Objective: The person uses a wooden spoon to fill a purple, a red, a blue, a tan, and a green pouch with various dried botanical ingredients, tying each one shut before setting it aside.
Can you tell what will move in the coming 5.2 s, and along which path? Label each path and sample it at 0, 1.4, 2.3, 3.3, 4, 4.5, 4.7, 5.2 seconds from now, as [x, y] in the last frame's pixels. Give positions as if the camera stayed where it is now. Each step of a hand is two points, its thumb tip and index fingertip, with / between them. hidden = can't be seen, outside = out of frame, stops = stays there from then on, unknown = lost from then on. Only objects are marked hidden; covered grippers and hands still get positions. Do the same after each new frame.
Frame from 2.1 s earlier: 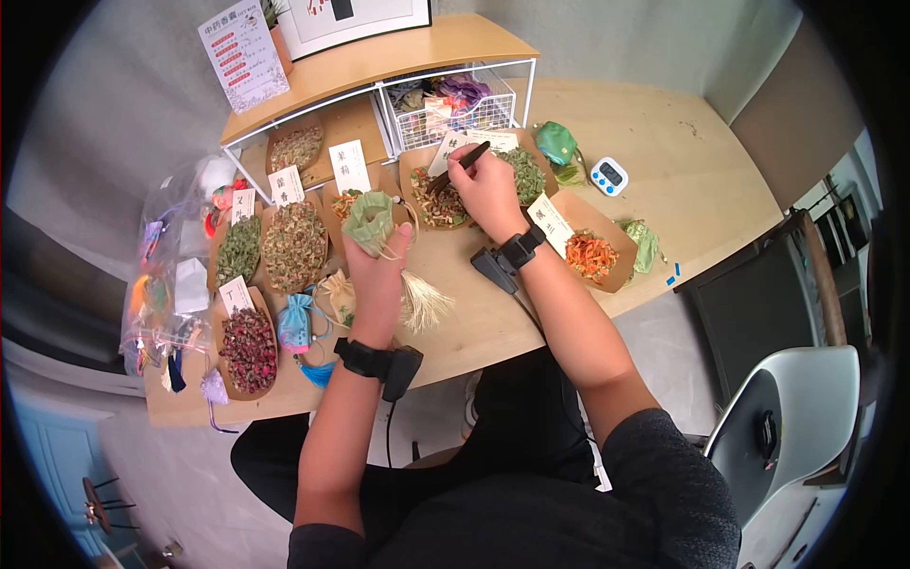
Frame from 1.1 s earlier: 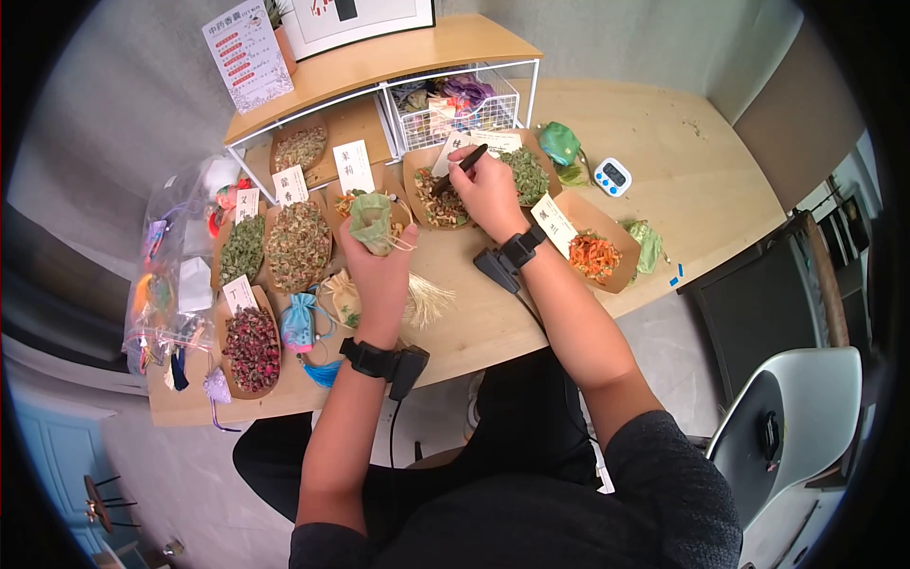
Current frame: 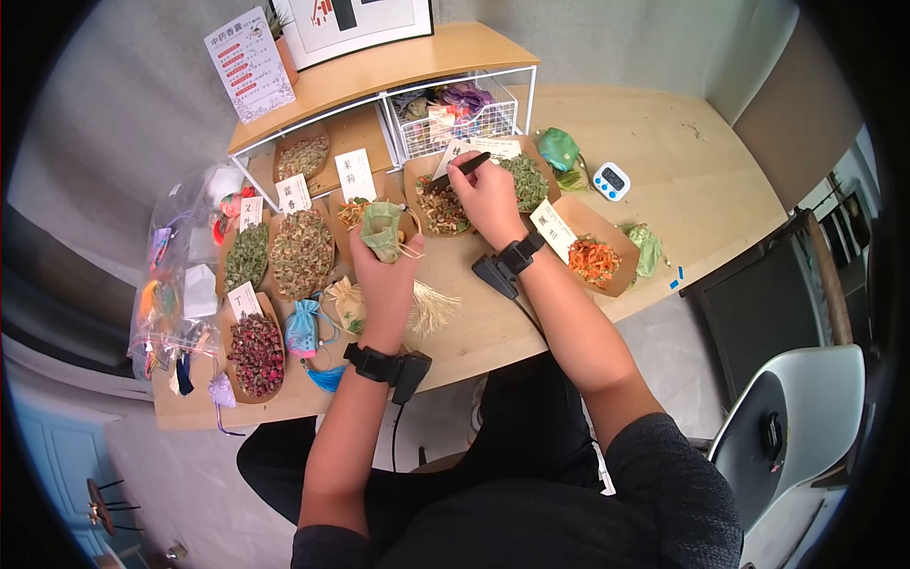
dark wooden spoon: [458, 171] [452, 176] [458, 167] [455, 172] [444, 174] [467, 159] [468, 146] [481, 286]
right hand: [452, 170]/[457, 165] [444, 177]/[450, 173] [453, 166]/[459, 165] [449, 174]/[452, 169] [459, 157]/[449, 155] [474, 148]/[467, 149] [471, 144]/[464, 141] [485, 291]/[480, 270]

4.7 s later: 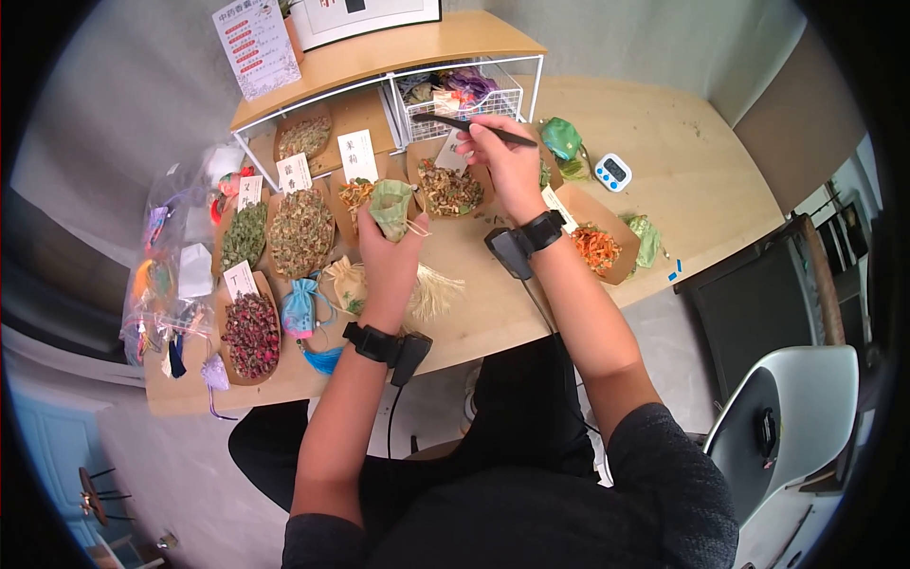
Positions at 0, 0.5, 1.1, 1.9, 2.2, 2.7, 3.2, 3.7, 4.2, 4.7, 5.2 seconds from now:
dark wooden spoon: [475, 128] [485, 266] [480, 250] [472, 219] [482, 149] [472, 158] [470, 166] [480, 152] [479, 160] [464, 169] [477, 155]
right hand: [479, 126]/[471, 122] [489, 272]/[484, 251] [479, 259]/[473, 242] [482, 228]/[464, 208] [486, 156]/[469, 139] [465, 149]/[468, 148] [461, 163]/[463, 152] [474, 144]/[473, 133] [475, 147]/[474, 141] [455, 168]/[455, 157] [476, 145]/[473, 134]

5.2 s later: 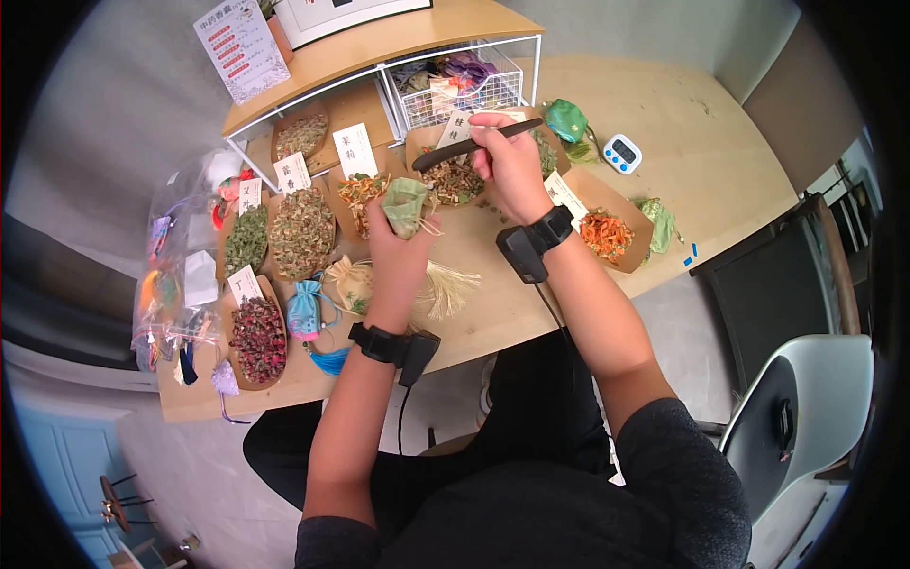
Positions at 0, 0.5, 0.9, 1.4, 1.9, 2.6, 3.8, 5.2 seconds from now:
green drawstring pouch: [404, 206] [389, 205] stops
dark wooden spoon: [476, 142] [479, 142] [471, 155] [478, 141] [481, 139] [472, 152] [464, 144] [459, 157]
left hand: [436, 214]/[402, 195] [428, 211]/[390, 194] [427, 209]/[391, 196] [430, 211]/[396, 195] [421, 208]/[388, 196] stops
right hand: [474, 132]/[471, 121] [470, 136]/[474, 131] [461, 151]/[465, 141] [473, 135]/[471, 126] [473, 129]/[474, 131] [462, 144]/[469, 149] [472, 131]/[460, 128] [455, 151]/[457, 143]

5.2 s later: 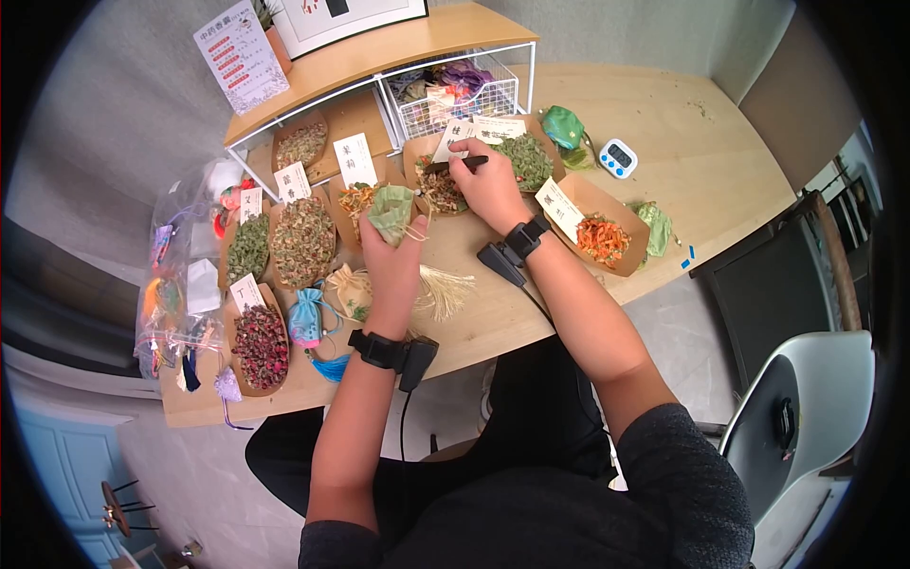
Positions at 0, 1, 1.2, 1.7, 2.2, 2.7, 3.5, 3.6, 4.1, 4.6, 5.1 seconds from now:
dark wooden spoon: [456, 165] [464, 158] [460, 161] [452, 166] [449, 166] [449, 166] [448, 167] [454, 154] [477, 151] [465, 161] [460, 165]
right hand: [452, 160]/[454, 151] [463, 152]/[463, 158] [457, 155]/[460, 160] [452, 160]/[454, 163] [446, 164]/[447, 164] [450, 164]/[449, 149] [468, 148]/[442, 145] [473, 142]/[449, 141] [475, 137]/[480, 148] [457, 155]/[466, 162] [452, 161]/[459, 165]

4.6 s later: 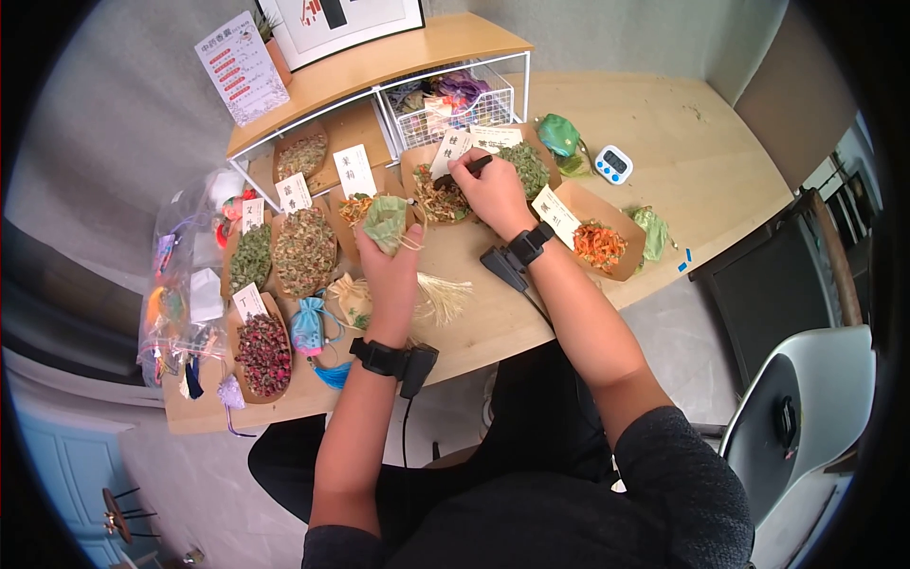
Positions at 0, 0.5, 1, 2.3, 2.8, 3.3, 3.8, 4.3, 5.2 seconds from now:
dark wooden spoon: [462, 171] [457, 174] [456, 177] [449, 178] [462, 168] [457, 174] [458, 164] [479, 160] [460, 171]
right hand: [454, 165]/[464, 171] [450, 171]/[456, 175] [450, 173]/[450, 169] [447, 164]/[441, 167] [456, 162]/[460, 162] [450, 170]/[453, 167] [457, 152]/[449, 152] [472, 151]/[477, 161] [454, 165]/[459, 167]

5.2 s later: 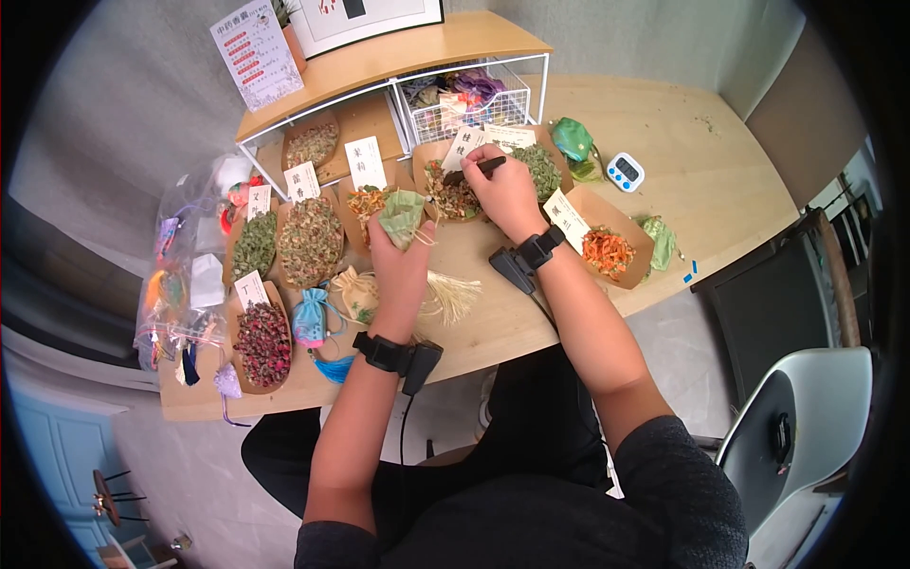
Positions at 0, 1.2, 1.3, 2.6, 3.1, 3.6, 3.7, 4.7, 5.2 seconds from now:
green drawstring pouch: [401, 218] [406, 220] [405, 219] [396, 217] [381, 217] [380, 216] [381, 216] [399, 217] [393, 217]
dark wooden spoon: [473, 169] [470, 168] [479, 158] [472, 172] [482, 166] [473, 172] [474, 172] [489, 157] [474, 171]
left hand: [430, 220]/[403, 210] [432, 222]/[409, 213] [433, 223]/[409, 214] [423, 218]/[397, 206] [410, 215]/[382, 209] [410, 215]/[384, 208] [411, 214]/[386, 210] [428, 220]/[400, 208] [422, 220]/[392, 206]
right hand: [468, 163]/[472, 165] [474, 150]/[465, 149] [482, 144]/[476, 146] [465, 165]/[466, 164] [472, 160]/[475, 156] [465, 168]/[467, 163] [465, 169]/[467, 163] [485, 145]/[480, 149] [467, 167]/[471, 160]

